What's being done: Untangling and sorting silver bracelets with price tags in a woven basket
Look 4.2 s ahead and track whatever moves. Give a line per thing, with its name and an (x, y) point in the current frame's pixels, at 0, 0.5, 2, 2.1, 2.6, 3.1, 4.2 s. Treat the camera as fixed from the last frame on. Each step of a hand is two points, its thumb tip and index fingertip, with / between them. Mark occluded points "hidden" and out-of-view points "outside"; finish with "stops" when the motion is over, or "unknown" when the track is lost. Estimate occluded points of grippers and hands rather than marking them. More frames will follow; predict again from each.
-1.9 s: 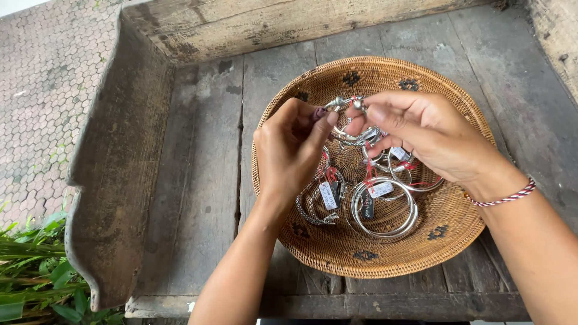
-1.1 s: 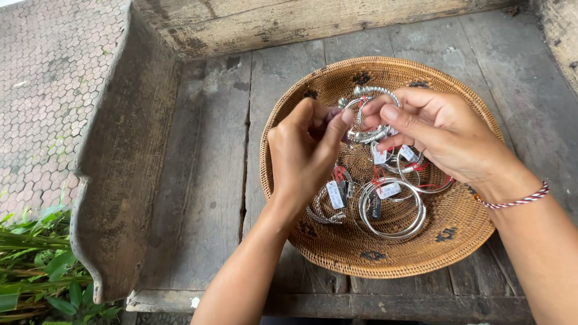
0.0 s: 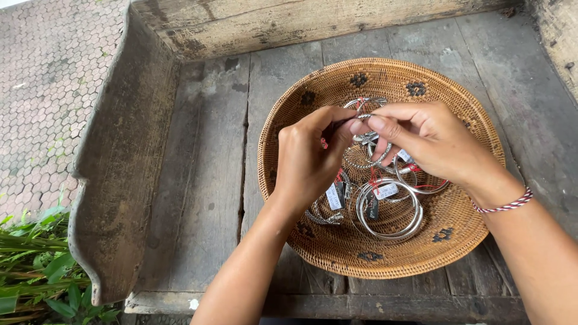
twisted silver cuff bracelet: (368, 137) (356, 143) (354, 134) (354, 134) (357, 132) (359, 133) (373, 94)
left hand: (361, 126)/(358, 120) (346, 108)/(343, 135) (344, 130)/(344, 123) (345, 128)/(347, 121) (340, 121)/(347, 116) (342, 126)/(353, 120) (354, 126)/(348, 122)
right hand: (371, 124)/(354, 131) (364, 136)/(356, 145) (369, 139)/(359, 155) (368, 141)/(369, 164) (364, 139)/(354, 143) (363, 141)/(356, 152) (397, 96)/(392, 112)

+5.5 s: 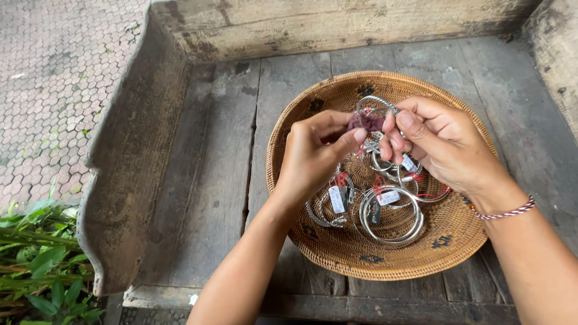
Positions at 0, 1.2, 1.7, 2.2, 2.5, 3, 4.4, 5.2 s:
purple polishing cloth: (365, 122) (369, 136) (349, 127) (362, 136) (358, 129) (344, 125) (361, 131) (361, 135)
twisted silver cuff bracelet: (377, 110) (378, 122) (363, 134) (370, 138) (371, 131) (363, 129) (369, 134) (372, 130)
left hand: (365, 135)/(363, 123) (346, 140)/(383, 116) (341, 138)/(358, 119) (347, 134)/(368, 123) (357, 126)/(365, 114) (357, 129)/(351, 119) (344, 135)/(365, 125) (345, 137)/(363, 132)
right hand: (400, 118)/(387, 130) (378, 138)/(378, 154) (377, 139)/(369, 152) (380, 134)/(379, 158) (379, 133)/(375, 147) (376, 138)/(364, 152) (375, 139)/(366, 157) (368, 140)/(366, 160)

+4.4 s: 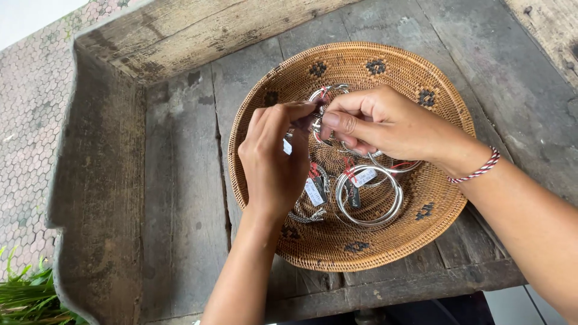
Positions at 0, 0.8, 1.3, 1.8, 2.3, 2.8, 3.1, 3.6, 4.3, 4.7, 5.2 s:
purple polishing cloth: (309, 117) (312, 121) (301, 117) (295, 115) (288, 121) (304, 140) (287, 110) (297, 118) (294, 116) hidden hidden
twisted silver cuff bracelet: (320, 117) (322, 112) (322, 103) (315, 95) (321, 95) (333, 58) (318, 98) (320, 116) (318, 103) (330, 94) (330, 114)
left hand: (293, 126)/(310, 110) (297, 127)/(312, 118) (308, 118)/(300, 113) (301, 110)/(290, 103) (279, 102)/(278, 118) (300, 112)/(296, 111) (268, 100)/(268, 96) (299, 113)/(305, 103) (294, 111)/(297, 103) (281, 119)/(292, 124) (287, 176)/(289, 176)
right hand: (327, 121)/(326, 141) (321, 124)/(328, 144) (335, 101)/(333, 121) (333, 90)/(324, 110) (336, 86)/(332, 110) (363, 54)/(353, 73) (327, 108)/(317, 124) (328, 123)/(327, 145) (334, 98)/(332, 115) (340, 78)/(337, 84) (324, 115)/(322, 112)

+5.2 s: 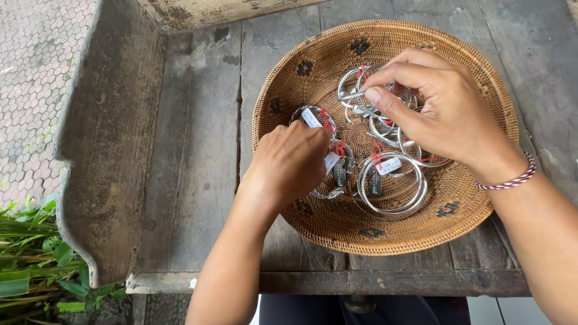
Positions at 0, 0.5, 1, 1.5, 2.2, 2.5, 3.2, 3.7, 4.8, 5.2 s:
purple polishing cloth: hidden hidden hidden hidden (319, 66) (329, 68) (357, 89) (355, 104) (362, 103) (361, 100)
braided silver bracelet with tags: (329, 173) (332, 154) (320, 101) (346, 72) (367, 65) (370, 59) (362, 82) (365, 96) (377, 96) (379, 88)
bunch of large smooth silver bangles: (392, 183) (375, 182) (339, 152) (334, 161) stops
left hand: (307, 154)/(309, 154) (330, 134)/(326, 132) (310, 88)/(301, 93) (326, 74)/(320, 86) (311, 56)/(299, 34) (354, 72)/(349, 55) (364, 90)/(350, 55) (367, 98)/(356, 82) (368, 104)/(366, 117) (359, 100)/(367, 101)
right hand: (368, 93)/(364, 91) (366, 109)/(368, 108) (358, 133)/(368, 138) (374, 86)/(376, 76) (398, 71)/(380, 80) (408, 69)/(394, 82) (384, 87)/(380, 104) (384, 95)/(384, 112) (395, 86)/(390, 111) (397, 76)/(382, 91)

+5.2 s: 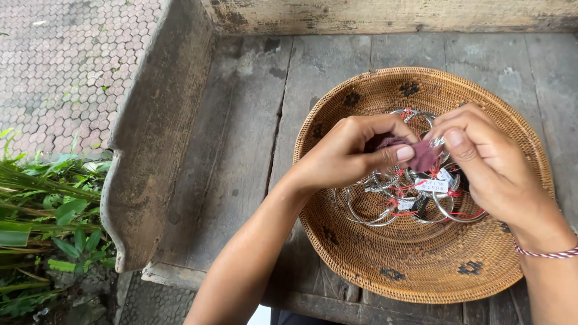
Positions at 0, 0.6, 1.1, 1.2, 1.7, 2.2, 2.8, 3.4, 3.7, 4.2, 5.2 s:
purple polishing cloth: (414, 153) (429, 139) (428, 161) (426, 165) (436, 150) (442, 160) (421, 144) (415, 156) (415, 159) (408, 150) (418, 171)
braided silver bracelet with tags: (432, 144) (430, 149) (430, 156) (427, 157) (434, 150) (433, 153) (429, 149) (457, 146) (436, 147) (434, 140) (429, 146)
left hand: (412, 154)/(418, 154) (412, 150)/(424, 130) (412, 158)/(414, 153) (414, 160)/(411, 157) (412, 146)/(429, 140) (429, 151)/(421, 147) (396, 134)/(418, 135) (413, 141)/(424, 146) (415, 153)/(416, 155) (415, 134)/(406, 147) (430, 159)/(414, 166)
right hand: (451, 135)/(428, 141) (464, 146)/(443, 149) (450, 166)/(437, 174) (446, 170)/(429, 179) (464, 152)/(451, 165) (453, 155)/(464, 175) (445, 151)/(455, 173) (499, 148)/(483, 171) (457, 151)/(451, 172) (455, 144)/(436, 157) (443, 162)/(435, 181)

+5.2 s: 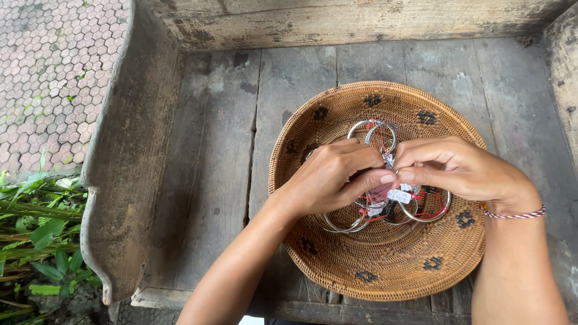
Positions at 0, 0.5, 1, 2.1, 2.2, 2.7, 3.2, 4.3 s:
purple polishing cloth: (381, 188) (376, 169) (382, 155) (389, 159) (388, 158) (397, 156) (379, 157) (381, 156)
braided silver bracelet with tags: (390, 162) (394, 153) (401, 145) (402, 144) (401, 144) (402, 140) (391, 147) (395, 144)
left hand: (389, 178)/(378, 182) (379, 161)/(366, 171) (380, 164)/(375, 163) (387, 175)/(397, 149) (388, 177)/(394, 153) (387, 165)/(387, 162) (388, 166)/(371, 175) (391, 173)/(373, 167)
right hand: (404, 175)/(400, 191) (414, 157)/(396, 152) (408, 149)/(393, 137) (404, 135)/(393, 127) (405, 139)/(388, 132) (403, 131)/(390, 119) (396, 143)/(379, 132) (390, 150)/(376, 130)

